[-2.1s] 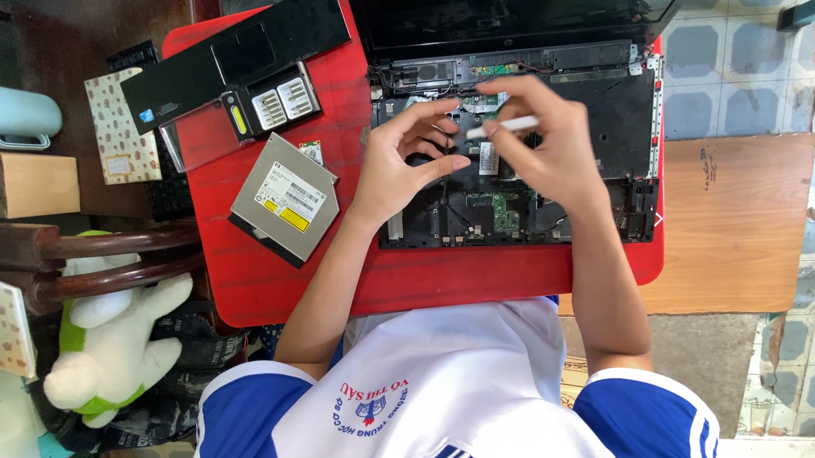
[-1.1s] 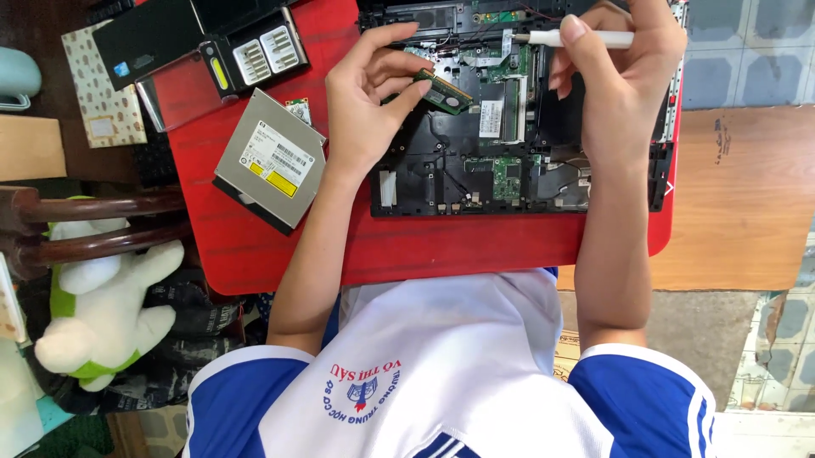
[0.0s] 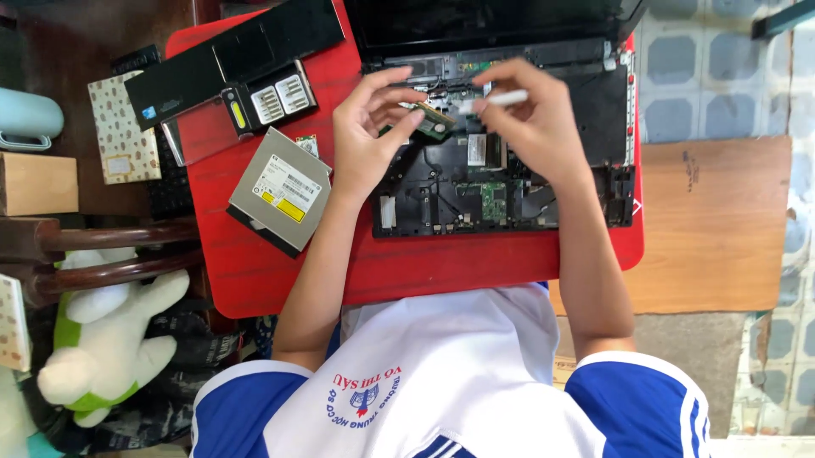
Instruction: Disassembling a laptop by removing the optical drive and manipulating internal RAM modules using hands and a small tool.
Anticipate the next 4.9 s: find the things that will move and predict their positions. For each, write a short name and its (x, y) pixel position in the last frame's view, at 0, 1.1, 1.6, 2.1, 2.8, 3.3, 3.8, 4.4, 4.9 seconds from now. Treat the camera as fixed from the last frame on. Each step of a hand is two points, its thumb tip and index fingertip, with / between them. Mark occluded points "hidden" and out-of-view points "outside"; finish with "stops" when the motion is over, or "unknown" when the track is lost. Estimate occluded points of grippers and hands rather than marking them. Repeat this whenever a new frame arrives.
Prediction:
small white screwdriver: (490, 102) (467, 137) (468, 133) (547, 87) (550, 87) (542, 90) (533, 94) (524, 101) (520, 103)
green RAM module with bluish label: (433, 121) (435, 116) (437, 110) (420, 98) (487, 136) (480, 137) (480, 136) (481, 139) (479, 144)
left hand: (425, 113)/(412, 74) (421, 111)/(411, 78) (427, 115)/(428, 120) (411, 103)/(413, 114) (482, 133)/(467, 154) (476, 133)/(469, 148) (476, 133)/(466, 153) (472, 132)/(463, 154) (465, 136)/(459, 140)
right hand: (476, 102)/(475, 88) (453, 137)/(453, 148) (458, 133)/(452, 140) (535, 75)/(530, 85) (543, 71)/(538, 84) (531, 73)/(525, 91) (520, 80)/(516, 97) (512, 86)/(511, 102) (509, 88)/(506, 104)

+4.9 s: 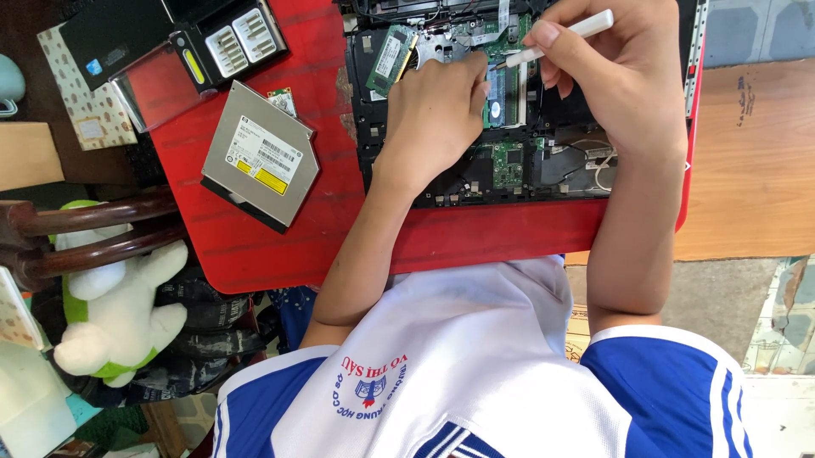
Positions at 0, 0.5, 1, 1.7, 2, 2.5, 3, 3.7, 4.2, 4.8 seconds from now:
small white screwdriver: (551, 43) (561, 32) (533, 52) (512, 63) (514, 63) (511, 61) (509, 68) stops
green RAM module with white label: (391, 59) (391, 59) (407, 53) (400, 56) (402, 49) (404, 48) (403, 53) (399, 55) (397, 56) (393, 60)
left hand: (478, 85)/(470, 90) (481, 83)/(469, 94) (419, 24)/(414, 42) (390, 29)/(393, 44) (395, 34)/(395, 48) (396, 32)/(399, 43) (392, 29)/(398, 38) (384, 25)/(394, 34) (390, 38)/(381, 42) (407, 63)/(380, 45)
right hand: (537, 22)/(533, 45) (547, 17)/(541, 32) (505, 50)/(523, 61) (486, 58)/(497, 70) (486, 58)/(499, 69) (485, 60)/(497, 75) (481, 73)/(491, 80) (479, 77)/(488, 82) (481, 67)/(488, 74) (479, 69)/(486, 78)

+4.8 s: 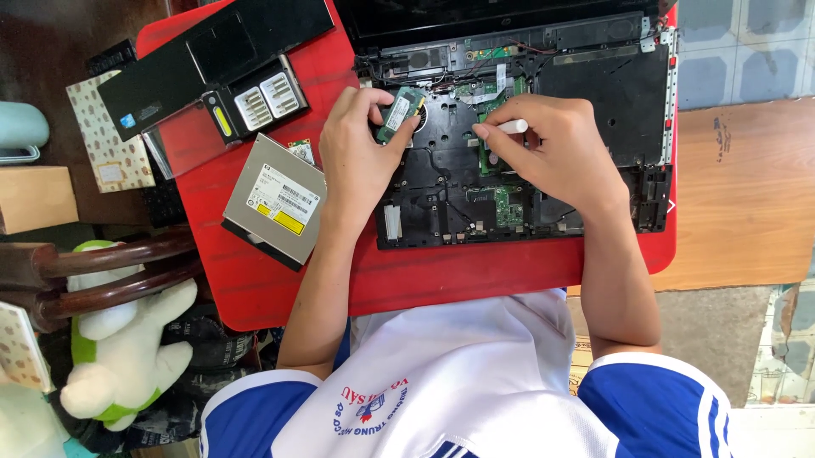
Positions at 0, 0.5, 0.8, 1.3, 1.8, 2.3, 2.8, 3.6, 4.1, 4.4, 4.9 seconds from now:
green RAM module with white label: (400, 116) (403, 119) (399, 121) (420, 131) (436, 142) (439, 135) (440, 138) (442, 148) stops
left hand: (413, 119)/(390, 104) (414, 130)/(395, 111) (409, 117)/(393, 115) (426, 126)/(412, 113) (442, 143)/(430, 106) (437, 142)/(429, 99) (437, 145)/(433, 107) (441, 149)/(438, 121) (436, 151)/(429, 122) (436, 150)/(428, 123) (441, 149)/(426, 129)
right hand: (479, 127)/(485, 133) (484, 128)/(482, 138) (478, 134)/(485, 138) (482, 123)/(482, 124) (481, 121)/(479, 106) (485, 114)/(474, 103) stops

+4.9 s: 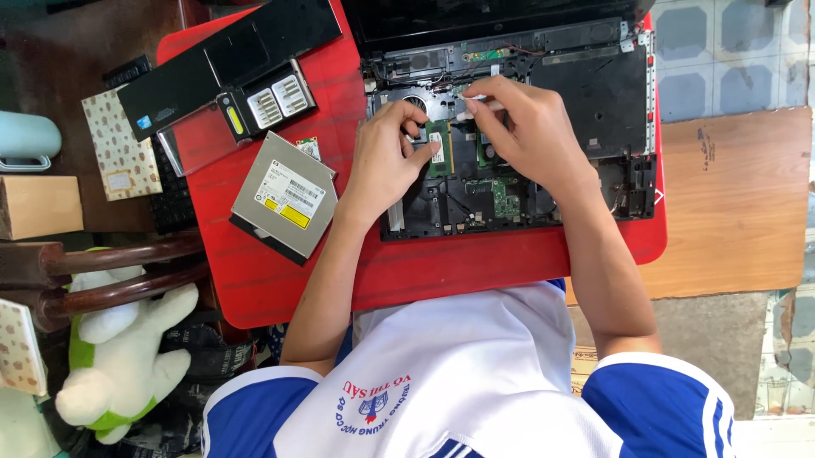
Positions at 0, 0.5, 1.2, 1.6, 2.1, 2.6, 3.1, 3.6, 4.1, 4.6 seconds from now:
small white screwdriver: (483, 111) (475, 115) (481, 110) (476, 113) (478, 115) (477, 118) (476, 123) (470, 119) (479, 140) (467, 144)
green RAM module with white label: (439, 148) (440, 148) (439, 145) (438, 147) (438, 148) (437, 147) (437, 146) (434, 147) (418, 124) (416, 121)
left hand: (438, 146)/(424, 126) (438, 145)/(425, 127) (436, 146)/(423, 126) (436, 147)/(420, 126) (435, 149)/(421, 125) (433, 146)/(422, 121) (437, 145)/(433, 120) (435, 141)/(429, 119) (414, 118)/(400, 119) (413, 119)/(402, 97)
right hand: (473, 104)/(467, 97) (463, 112)/(466, 100) (470, 106)/(465, 100) (466, 107)/(462, 102) (463, 106)/(457, 99) (461, 111)/(452, 102) (453, 115)/(456, 102) (462, 117)/(451, 100) (458, 126)/(454, 119) (448, 135)/(446, 124)

